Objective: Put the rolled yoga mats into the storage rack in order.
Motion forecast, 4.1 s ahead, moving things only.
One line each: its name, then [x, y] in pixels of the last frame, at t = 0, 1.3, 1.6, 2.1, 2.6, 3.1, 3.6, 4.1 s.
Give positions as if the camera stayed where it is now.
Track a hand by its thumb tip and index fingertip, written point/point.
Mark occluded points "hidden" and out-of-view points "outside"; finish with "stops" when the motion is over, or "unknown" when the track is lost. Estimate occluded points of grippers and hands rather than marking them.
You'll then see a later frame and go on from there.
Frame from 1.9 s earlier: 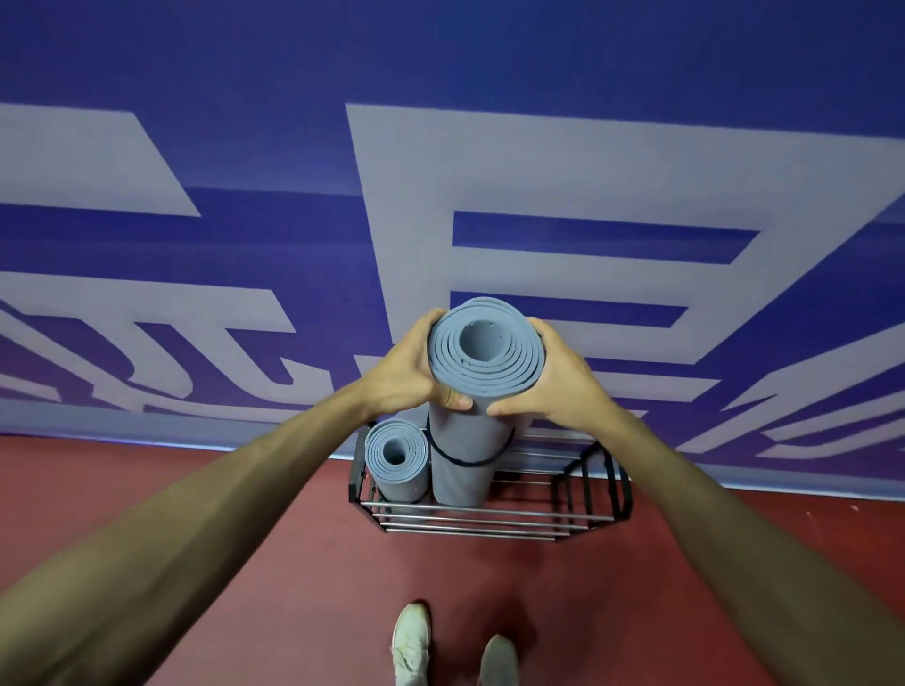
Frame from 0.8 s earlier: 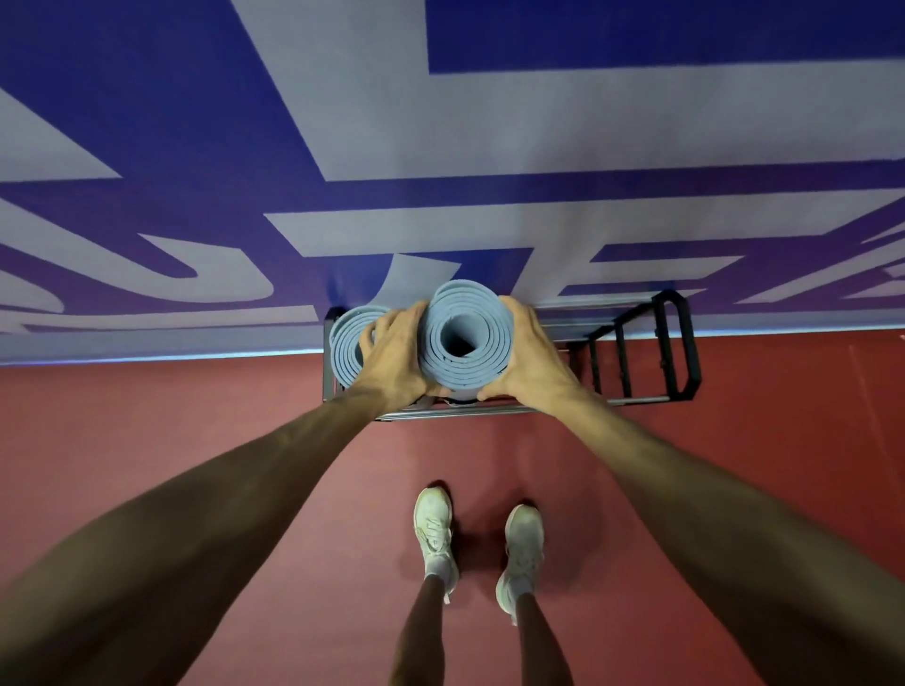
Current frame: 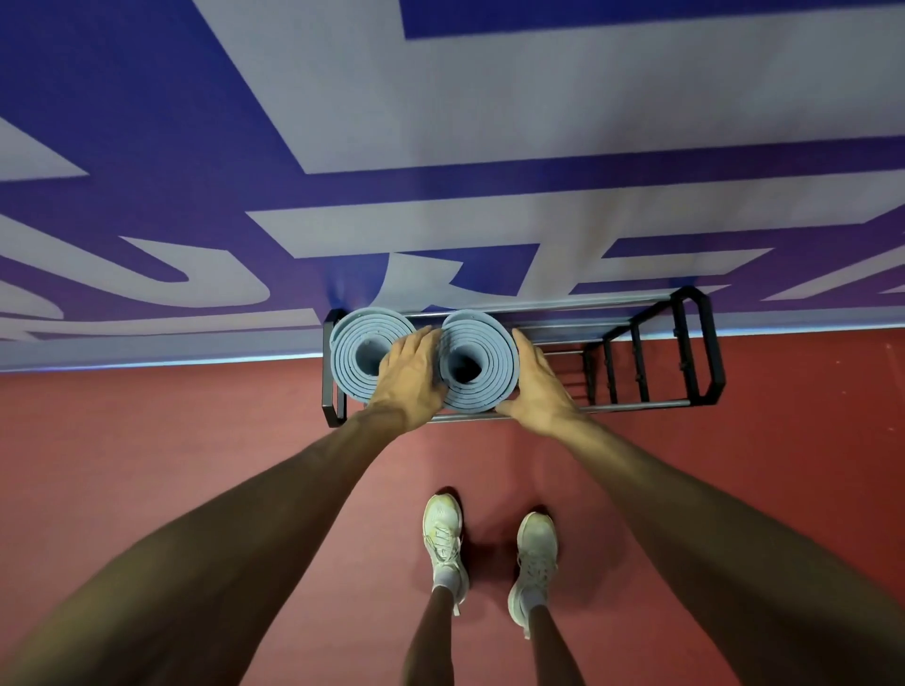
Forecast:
light blue rolled yoga mat: [474, 364] [463, 348] stops
left hand: [447, 381]/[439, 325] outside outside outside unknown
right hand: [486, 404]/[511, 327] outside/[831, 624] outside outside unknown

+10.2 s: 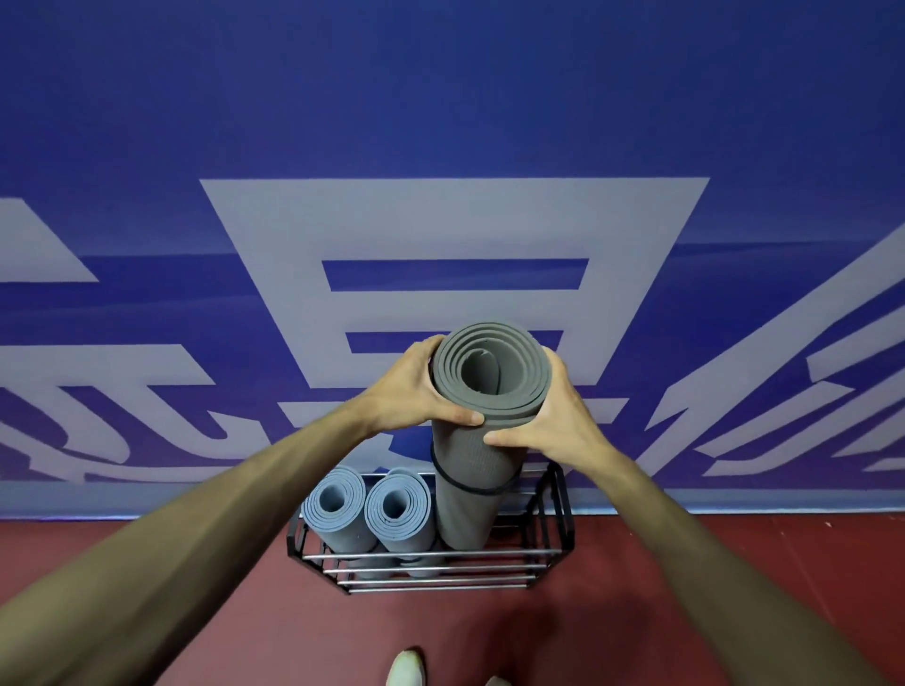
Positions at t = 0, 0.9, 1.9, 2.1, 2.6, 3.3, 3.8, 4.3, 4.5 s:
gray-green rolled yoga mat: [478, 438] [466, 507] [464, 524] [453, 510] stops
left hand: [476, 422]/[474, 351] [452, 512]/[445, 460] [450, 482]/[451, 457] [481, 486]/[489, 469] outside unknown
right hand: [480, 441]/[519, 348] [460, 523]/[485, 457] [484, 518]/[494, 494] [512, 542]/[523, 524] outside unknown

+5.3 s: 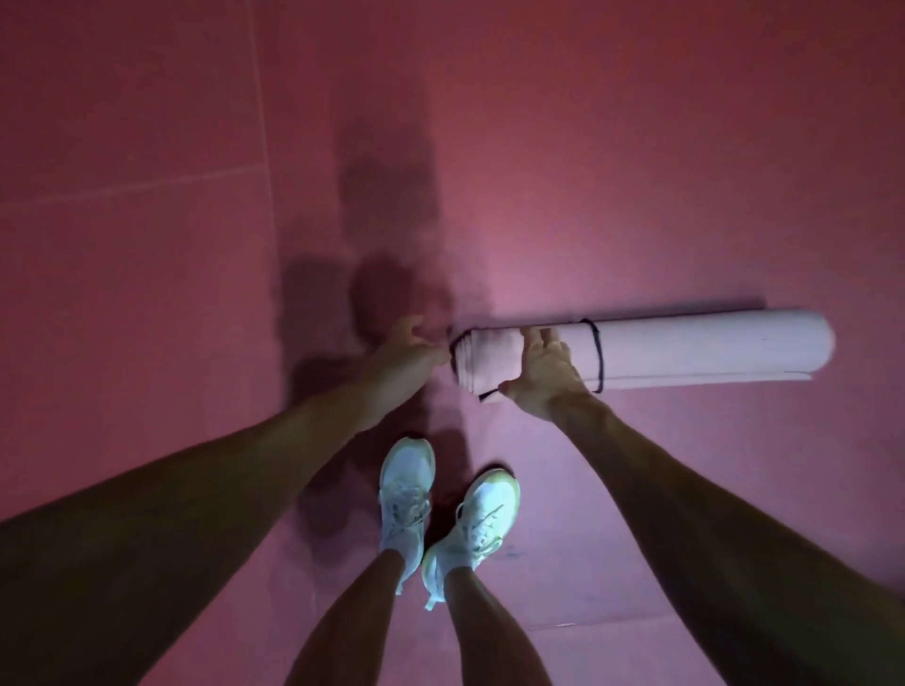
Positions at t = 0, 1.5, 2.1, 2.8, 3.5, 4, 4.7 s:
pink rolled yoga mat: [639, 352] [473, 290] outside hidden hidden hidden hidden
left hand: [456, 357]/[429, 319] [356, 228]/[350, 213] unknown
right hand: [501, 384]/[528, 330] [359, 323]/[446, 179] unknown

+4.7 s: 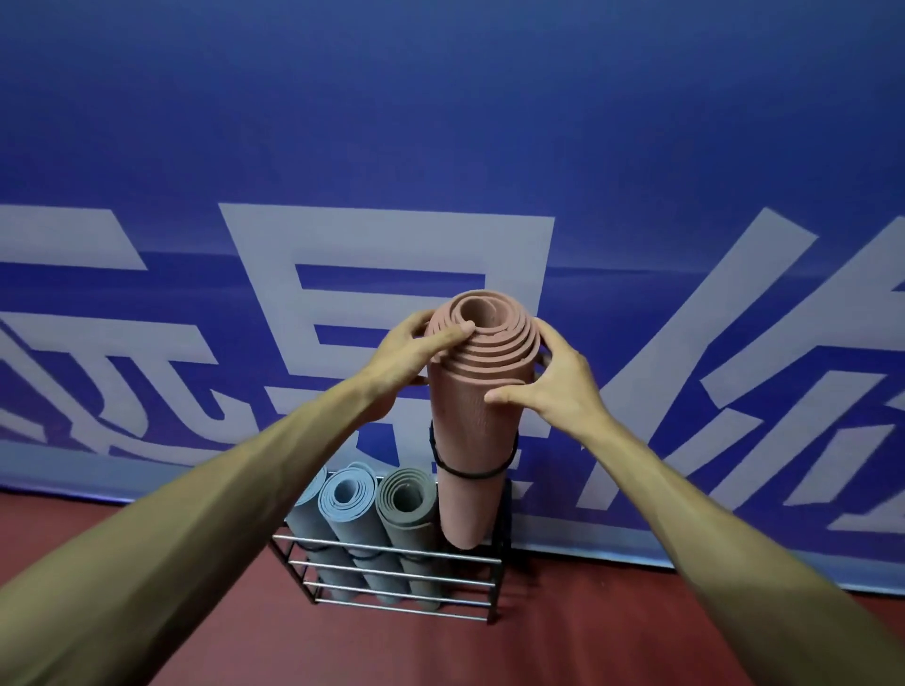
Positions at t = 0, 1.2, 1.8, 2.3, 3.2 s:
pink rolled yoga mat: [475, 421] [466, 448] [461, 459] [483, 465] [470, 497]
left hand: [470, 322]/[459, 311] [467, 419]/[455, 411] [454, 434]/[452, 426] [486, 443]/[481, 433] [458, 500]/[459, 482]
right hand: [479, 400]/[516, 321] [466, 479]/[492, 419] [459, 485]/[487, 422] [483, 497]/[510, 438] [468, 518]/[489, 476]

